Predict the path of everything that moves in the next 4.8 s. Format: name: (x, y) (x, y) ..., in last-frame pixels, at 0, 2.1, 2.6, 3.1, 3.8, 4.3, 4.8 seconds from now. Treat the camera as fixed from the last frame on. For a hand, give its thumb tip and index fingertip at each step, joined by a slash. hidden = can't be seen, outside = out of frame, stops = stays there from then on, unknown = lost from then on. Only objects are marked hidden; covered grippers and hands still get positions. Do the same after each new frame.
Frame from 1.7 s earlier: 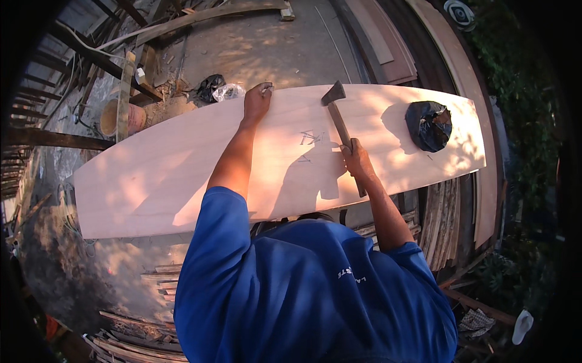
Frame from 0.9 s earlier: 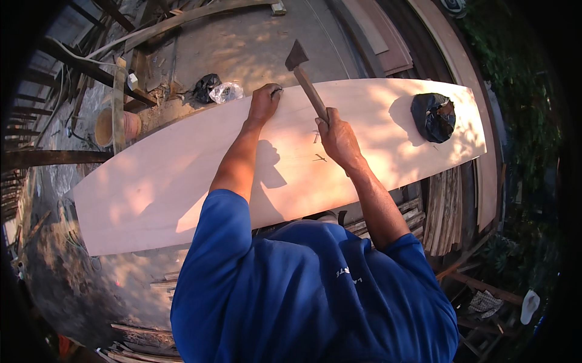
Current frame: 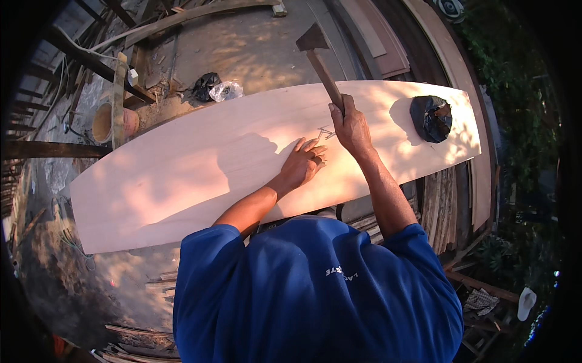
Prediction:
hatchet with wooden handle: (324, 73) (245, 85) (263, 99) (245, 117) (320, 230) (386, 208) (384, 205)
left hand: (323, 166)/(324, 156) (226, 108)/(224, 97) (199, 113)/(193, 112) (192, 114)/(188, 106) (303, 163)/(312, 158) (323, 167)/(325, 155) (355, 179)/(354, 175)
right hand: (331, 108)/(337, 104) (254, 126)/(266, 117) (255, 132)/(268, 124) (259, 145)/(269, 139) (319, 258)/(325, 253) (376, 234)/(382, 232) (380, 234)/(383, 231)

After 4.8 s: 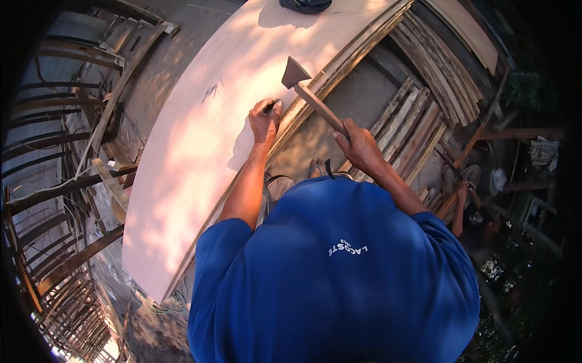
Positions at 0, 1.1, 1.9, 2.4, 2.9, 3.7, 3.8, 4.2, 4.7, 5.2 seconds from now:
hatchet with wooden handle: (316, 103) (303, 111) (309, 113) (309, 110) (308, 115) (282, 162) (268, 157) (257, 156) (263, 158) (285, 179)
small metal nail: hidden hidden (222, 95) (216, 141) (223, 148) (245, 145) (246, 144) (248, 143) hidden hidden
left hand: (278, 103)/(276, 100) (238, 94)/(227, 84) (231, 101)/(231, 98) (216, 140)/(214, 131) (223, 151)/(225, 148) (247, 145)/(247, 143) (249, 145)/(248, 142) (248, 147)/(250, 140) (220, 95)/(211, 78) (217, 93)/(216, 91)
right hand: (336, 135)/(341, 129) (334, 137)/(341, 130) (335, 129)/(339, 119) (331, 132)/(337, 125) (326, 144)/(334, 138) (286, 191)/(296, 185) (275, 194)/(286, 186) (275, 196)/(284, 191) (270, 195)/(279, 185) (277, 194)/(285, 185)

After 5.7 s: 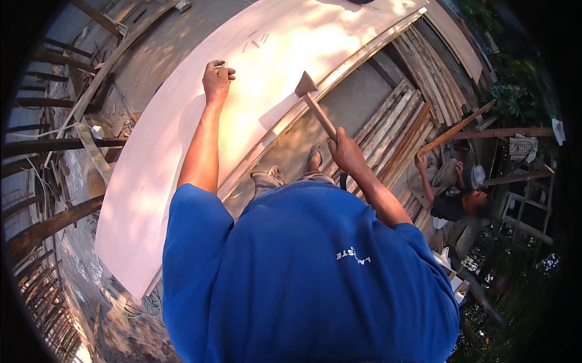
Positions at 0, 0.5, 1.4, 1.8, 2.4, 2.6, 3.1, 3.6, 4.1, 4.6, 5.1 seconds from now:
hatchet with wooden handle: (317, 111) (313, 108) (279, 141) (280, 136) (287, 104) (279, 135) (285, 142) (339, 128) (354, 112) (296, 106) (191, 173)
bunch of small nails: (256, 41) (256, 41) (256, 41) (256, 41) (256, 41) (256, 41) (256, 41) (256, 41) (238, 58) (170, 176) (152, 225)
small metal nail: (221, 66) (181, 146) (247, 133) (254, 131) hidden hidden hidden hidden hidden hidden hidden
left hand: (227, 64)/(227, 64) (184, 147)/(186, 142) (252, 135)/(251, 130) (243, 154)/(222, 132) (240, 163)/(220, 142) (241, 160)/(221, 139) (242, 164)/(221, 142) (264, 59)/(238, 42) (242, 60)/(242, 55) (178, 180)/(175, 175) (159, 227)/(155, 220)
right hand: (332, 133)/(340, 128) (327, 137)/(337, 133) (306, 162)/(317, 157) (307, 156)/(314, 146) (306, 146)/(317, 139) (305, 160)/(312, 153) (314, 161)/(318, 153) (345, 159)/(349, 162) (355, 137)/(355, 142) (304, 136)/(311, 141) (211, 191)/(222, 189)

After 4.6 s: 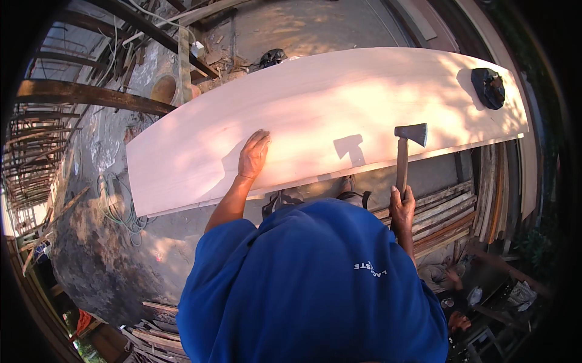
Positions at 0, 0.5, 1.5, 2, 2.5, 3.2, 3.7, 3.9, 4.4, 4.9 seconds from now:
hatchet with wooden handle: (403, 160) (289, 149) (282, 166) (255, 156) (239, 105) (230, 84) (238, 79) (245, 102) (230, 96) (252, 120)
bunch of small nails: (265, 136) (209, 164) stops
small metal nail: hidden hidden (208, 112) (223, 86) (232, 82) (235, 86) hidden hidden hidden hidden
left hand: (268, 144)/(268, 138) (215, 169)/(217, 160) (208, 112)/(211, 109) (224, 86)/(225, 82) (234, 83)/(236, 80) (235, 90)/(237, 83) (211, 99)/(210, 99) (213, 96)/(212, 98) (213, 97)/(211, 98) (216, 150)/(217, 140)
right hand: (394, 187)/(395, 193) (296, 176)/(306, 181) (278, 193)/(286, 197) (247, 182)/(253, 188) (230, 137)/(242, 140) (229, 115)/(241, 113) (231, 113)/(242, 108) (246, 130)/(255, 129) (236, 121)/(245, 119) (255, 149)/(264, 150)

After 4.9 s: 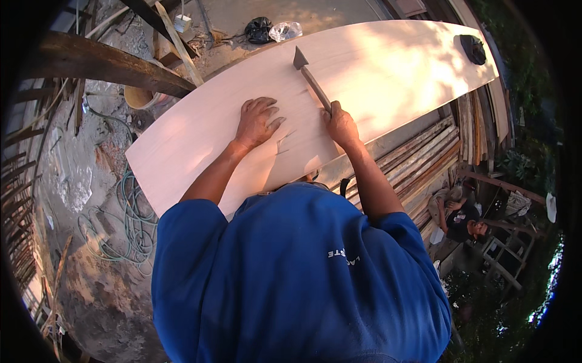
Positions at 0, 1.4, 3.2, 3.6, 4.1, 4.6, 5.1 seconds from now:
hatchet with wooden handle: (313, 83) (308, 94) (252, 76) (249, 80) (255, 80) (186, 101) (169, 94)
small metal nail: hidden hidden (233, 138) (166, 133) (159, 122) (164, 116) (165, 114)
left hand: (279, 121)/(277, 110) (221, 73)/(219, 71) (240, 135)/(235, 124) (173, 128)/(170, 124) (167, 116)/(164, 112) (173, 112)/(170, 109) (164, 122)/(153, 115)
right hand: (325, 113)/(333, 112) (311, 116)/(317, 125) (272, 95)/(281, 88) (272, 97)/(281, 91) (277, 104)/(285, 98) (213, 118)/(224, 109) (196, 117)/(204, 104)

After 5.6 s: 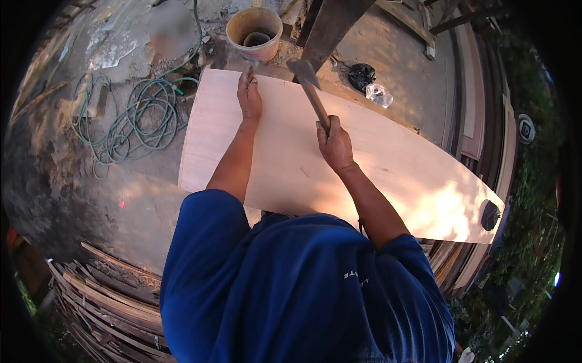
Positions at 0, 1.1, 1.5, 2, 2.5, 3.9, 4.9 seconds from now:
hatchet with wooden handle: (313, 95) (303, 103) (364, 159) (365, 233) (348, 251) (383, 248) (366, 242)
left hand: (252, 80)/(250, 67) (255, 79)/(254, 68) (284, 122)/(284, 106) (284, 160)/(287, 157) (282, 157)/(285, 152) (351, 214)/(360, 204) (338, 211)/(350, 199)
right hand: (317, 128)/(327, 124) (318, 124)/(327, 121) (366, 189)/(371, 190) (350, 249)/(348, 252) (331, 267)/(328, 268) (358, 269)/(362, 270) (348, 260)/(352, 259)

